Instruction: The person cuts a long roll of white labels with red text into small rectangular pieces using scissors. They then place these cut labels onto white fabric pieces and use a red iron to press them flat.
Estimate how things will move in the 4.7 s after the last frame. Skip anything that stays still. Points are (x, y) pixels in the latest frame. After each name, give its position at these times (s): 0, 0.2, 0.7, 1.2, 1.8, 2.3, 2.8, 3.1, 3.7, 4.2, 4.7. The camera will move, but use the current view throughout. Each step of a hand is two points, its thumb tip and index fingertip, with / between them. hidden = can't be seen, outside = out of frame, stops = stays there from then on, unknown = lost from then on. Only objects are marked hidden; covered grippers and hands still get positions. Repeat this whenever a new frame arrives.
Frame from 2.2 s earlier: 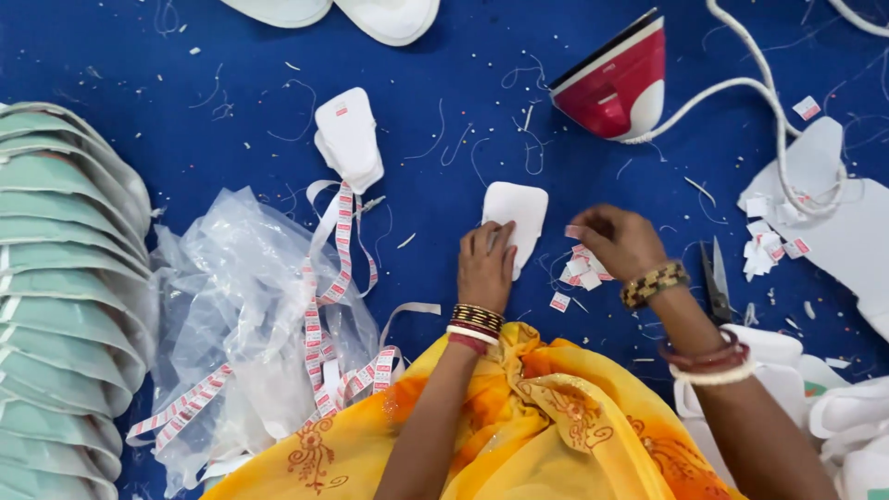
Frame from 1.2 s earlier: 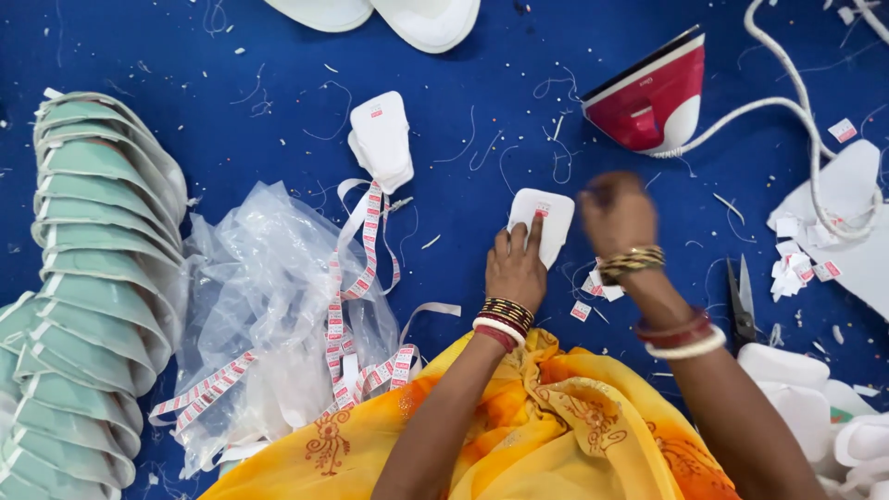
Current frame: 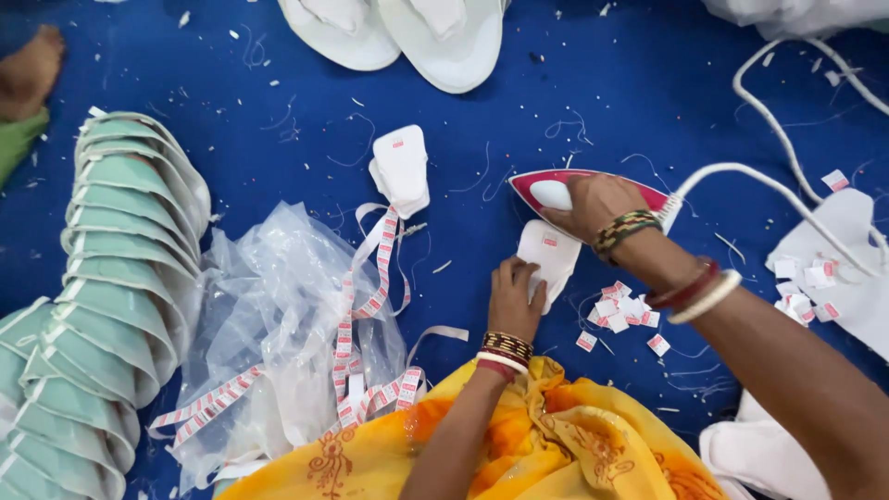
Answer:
red and white iron: (590, 201) (578, 231) (581, 232) (632, 119) (672, 152) stops
white fabric piece: (546, 261) (542, 274) (541, 275) (406, 174) (391, 179) (391, 179) (398, 170) (388, 134) (375, 137) stops
white fabric piece: hidden hidden hidden hidden hidden hidden hidden hidden (774, 473) (774, 473) (701, 399)
white fabric piece: (401, 167) (401, 167) (401, 167) (401, 167) (401, 167) (401, 167) (352, 154) (352, 114) (339, 112) stops
small white label with red text: (550, 242) (522, 223) (463, 184) (403, 145) (385, 153) (385, 153) (389, 150) (383, 136) (373, 114) stops
left hand: (543, 281)/(538, 259) (542, 280)/(528, 269) (542, 277)/(514, 267) (406, 193)/(378, 193) (518, 290)/(508, 262) (503, 273)/(495, 250) (435, 213)/(371, 140) (391, 169)/(385, 134) (524, 282)/(510, 243) (560, 285)/(561, 252) (612, 330)/(606, 290)
right hand: (543, 216)/(574, 199) (531, 254)/(564, 235) (537, 258)/(569, 234) (628, 162)/(650, 134) unknown

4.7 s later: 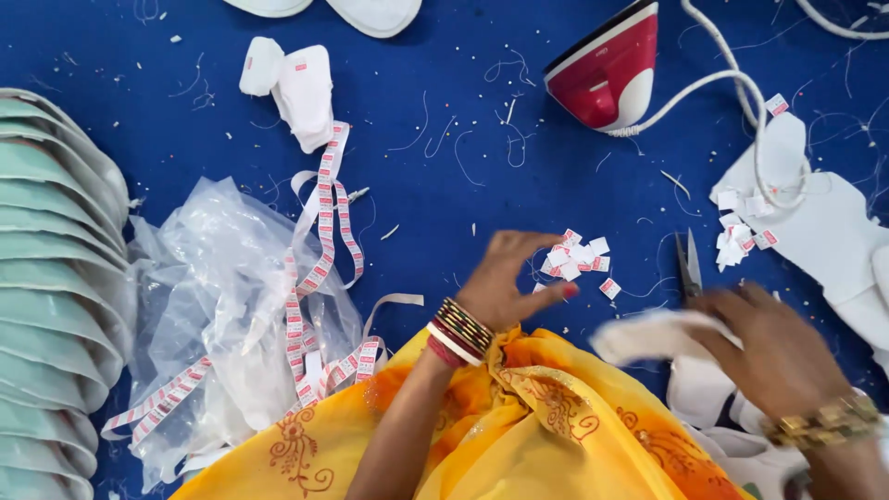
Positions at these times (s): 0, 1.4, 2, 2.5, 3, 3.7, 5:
red and white iron: (608, 72) (608, 72) (608, 72) (608, 72) (608, 72) (536, 146) (511, 193)
white fabric piece: (656, 337) (469, 195) (470, 196) (469, 197) (467, 197) (473, 199) (464, 224)
left hand: (564, 280)/(556, 239) (479, 217)/(466, 194) (480, 217)/(470, 194) (480, 218)/(473, 189) (477, 219)/(476, 184) (475, 224)/(475, 189) (478, 235)/(464, 219)
right hand: (688, 328)/(698, 309) (487, 180)/(482, 181) (485, 181)/(484, 175) (481, 179)/(481, 168) (485, 181)/(488, 172) (514, 144)/(563, 132) (474, 200)/(501, 178)

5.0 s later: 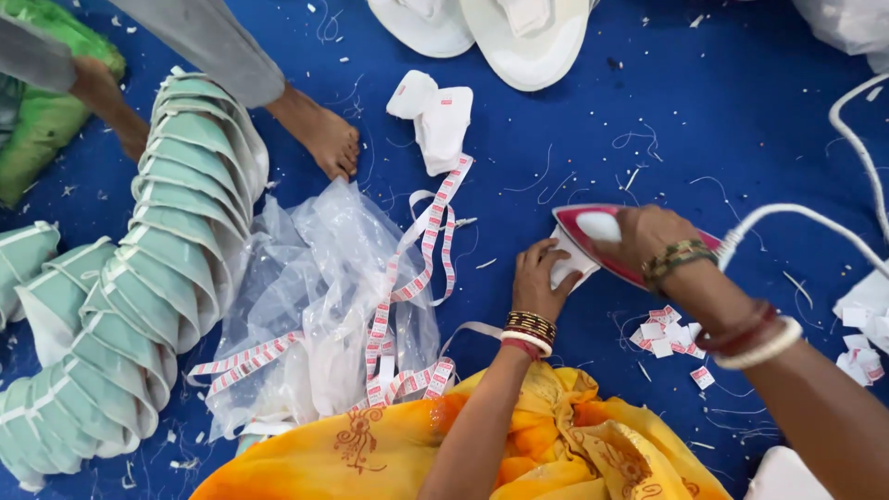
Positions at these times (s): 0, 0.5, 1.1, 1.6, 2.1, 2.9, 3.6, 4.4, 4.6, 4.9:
red and white iron: (628, 243) (626, 175) (756, 212) (759, 183) (759, 183) (759, 183) (723, 158) (650, 225) (646, 240) (645, 244)
white fabric piece: (444, 126) (444, 126) (419, 101) (387, 93) stops
white fabric piece: (569, 261) (577, 260) (441, 128) (407, 115) stops
white fabric piece: hidden hidden hidden (888, 466) (629, 273) (604, 253) (606, 255) (596, 260) (594, 267) (595, 271)
small white label with red text: (446, 101) (446, 101) (419, 87) (387, 75) stops
small white label with red text: hidden (584, 240) (447, 109) (419, 97) stops
left hand: (577, 276)/(566, 258) (572, 280)/(556, 258) (448, 151)/(430, 131) (558, 243)/(561, 220) (645, 297)/(632, 274) (605, 281)/(618, 247) (598, 285)/(612, 247) (596, 282)/(583, 259) (599, 281)/(578, 257) (600, 282)/(570, 254)
right hand: (587, 242)/(616, 228) (607, 183)/(652, 162) (737, 248)/(764, 224) outside (724, 325)/(742, 314) (632, 238)/(622, 227) (723, 180)/(735, 163) (609, 234)/(642, 222) (607, 242)/(643, 228) (611, 255)/(639, 238)

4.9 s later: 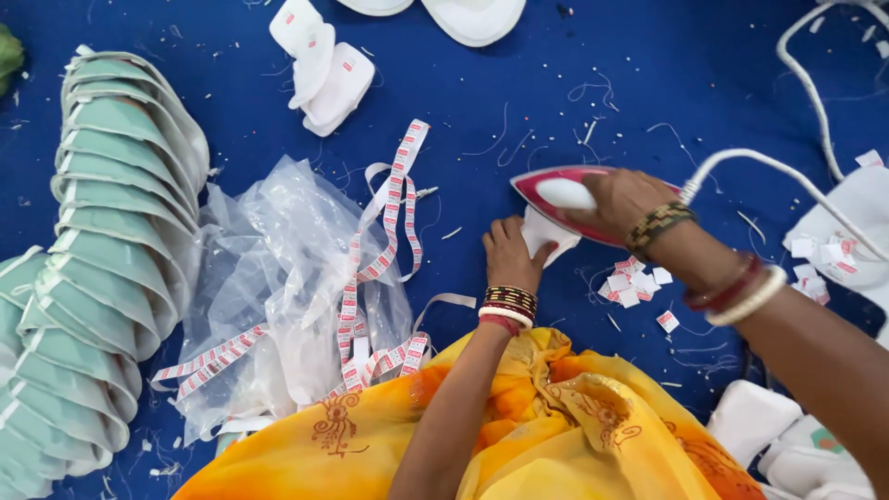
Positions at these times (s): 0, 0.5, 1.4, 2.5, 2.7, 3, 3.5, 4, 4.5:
red and white iron: (590, 203) (632, 95) (706, 139) (706, 139) (706, 139) (706, 139) (706, 139) (706, 139) (615, 188)
white fabric piece: (549, 233) (473, 174) (315, 67) stops
white fabric piece: hidden hidden hidden (588, 222) (578, 218) (569, 220) (563, 218) stops
small white label with red text: hidden (485, 155) (303, 49) stops
small white label with red text: hidden hidden (675, 323) (688, 321) (702, 318) (634, 259) (564, 213) stops
left hand: (552, 245)/(520, 220) (466, 186)/(447, 173) (569, 246)/(570, 228) (557, 254)/(551, 225) (556, 250)/(555, 228) (554, 253)/(554, 228) (552, 252)/(557, 215) (548, 254)/(553, 214) (547, 257)/(553, 213)
right hand: (558, 217)/(585, 197) (629, 123)/(656, 106) (767, 306)/(771, 302) (687, 326)/(691, 306) (698, 318)/(699, 311) (631, 263)/(631, 247) (572, 203)/(560, 196) (660, 205)/(729, 192) (579, 186)/(625, 165)

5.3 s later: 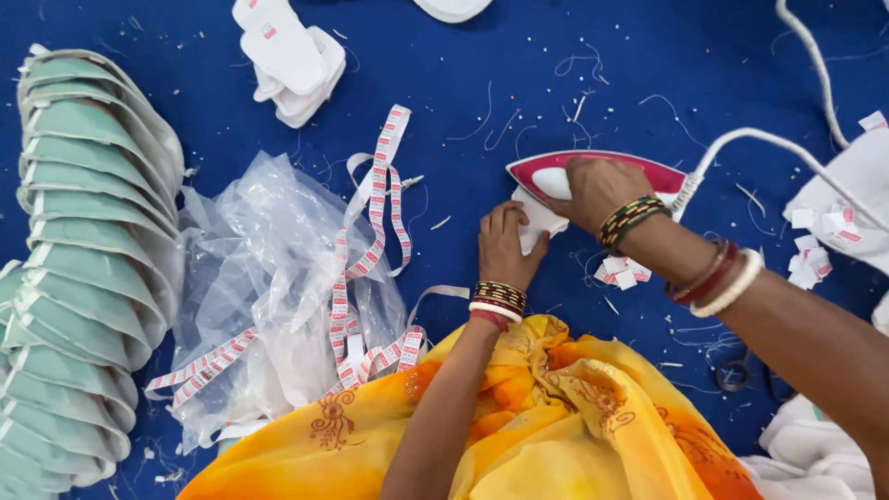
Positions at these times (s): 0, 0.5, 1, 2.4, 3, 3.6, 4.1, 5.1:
red and white iron: (590, 185) (603, 192) (648, 71) (683, 75) (683, 75) (683, 75) (683, 75) (604, 125)
white fabric piece: (538, 219) (536, 221) (406, 143) (292, 78) stops
white fabric piece: hidden hidden hidden (826, 367) (555, 199) (545, 196) stops
small white label with red text: hidden hidden (403, 116) (269, 64) stops
small white label with red text: hidden hidden hidden (671, 247) (671, 249) (564, 186) (547, 188) (544, 187)
left hand: (545, 236)/(526, 220) (544, 238)/(521, 213) (429, 159)/(395, 151) (566, 241)/(568, 222) (521, 220)/(500, 196) (530, 223)/(535, 199) (532, 225)/(536, 195) (526, 230)/(538, 190)
right hand: (543, 204)/(575, 182) (544, 210)/(582, 193) (637, 113)/(667, 86) (856, 388)/(844, 356) (671, 267)/(663, 247) (568, 185)/(557, 184) (547, 183)/(542, 177) (585, 111)/(633, 103)

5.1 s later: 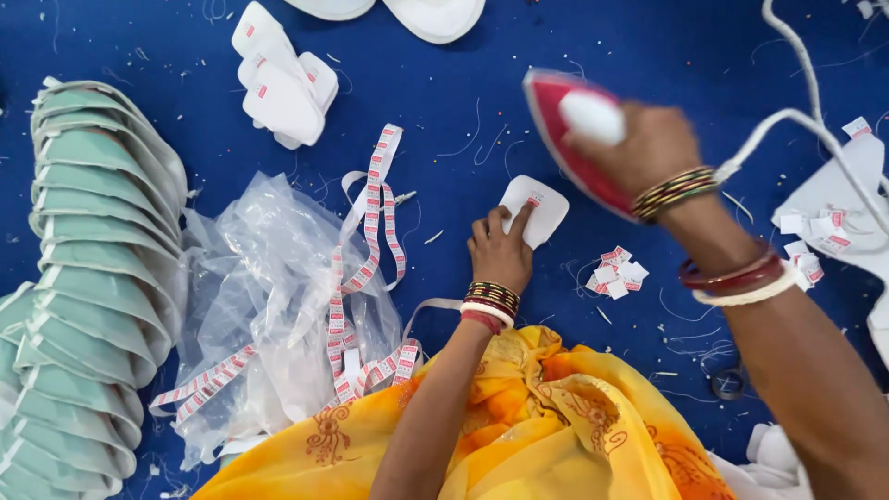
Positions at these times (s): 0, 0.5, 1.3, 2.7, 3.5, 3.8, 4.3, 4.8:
red and white iron: (590, 139) (571, 160) (573, 203) (664, 135) stops
white fabric piece: (532, 211) (533, 209) (524, 234) (296, 72) stops
small white label with red text: (533, 201) (273, 62) stops
small white label with red text: hidden hidden hidden hidden (650, 284) (663, 287) (623, 268) (557, 222)
left hand: (519, 244)/(530, 203) (519, 240)/(529, 207) (520, 239)/(513, 234) (571, 252)/(569, 230) (540, 263)/(512, 224) (552, 269)/(548, 248) (548, 269)/(553, 249) (547, 272)/(551, 231)
right hand: (570, 126)/(619, 116) (528, 177)/(567, 161) (529, 220)/(565, 202) outside (665, 295)/(663, 287) (675, 289)/(669, 274) (636, 265)/(623, 256) (562, 214)/(560, 209)

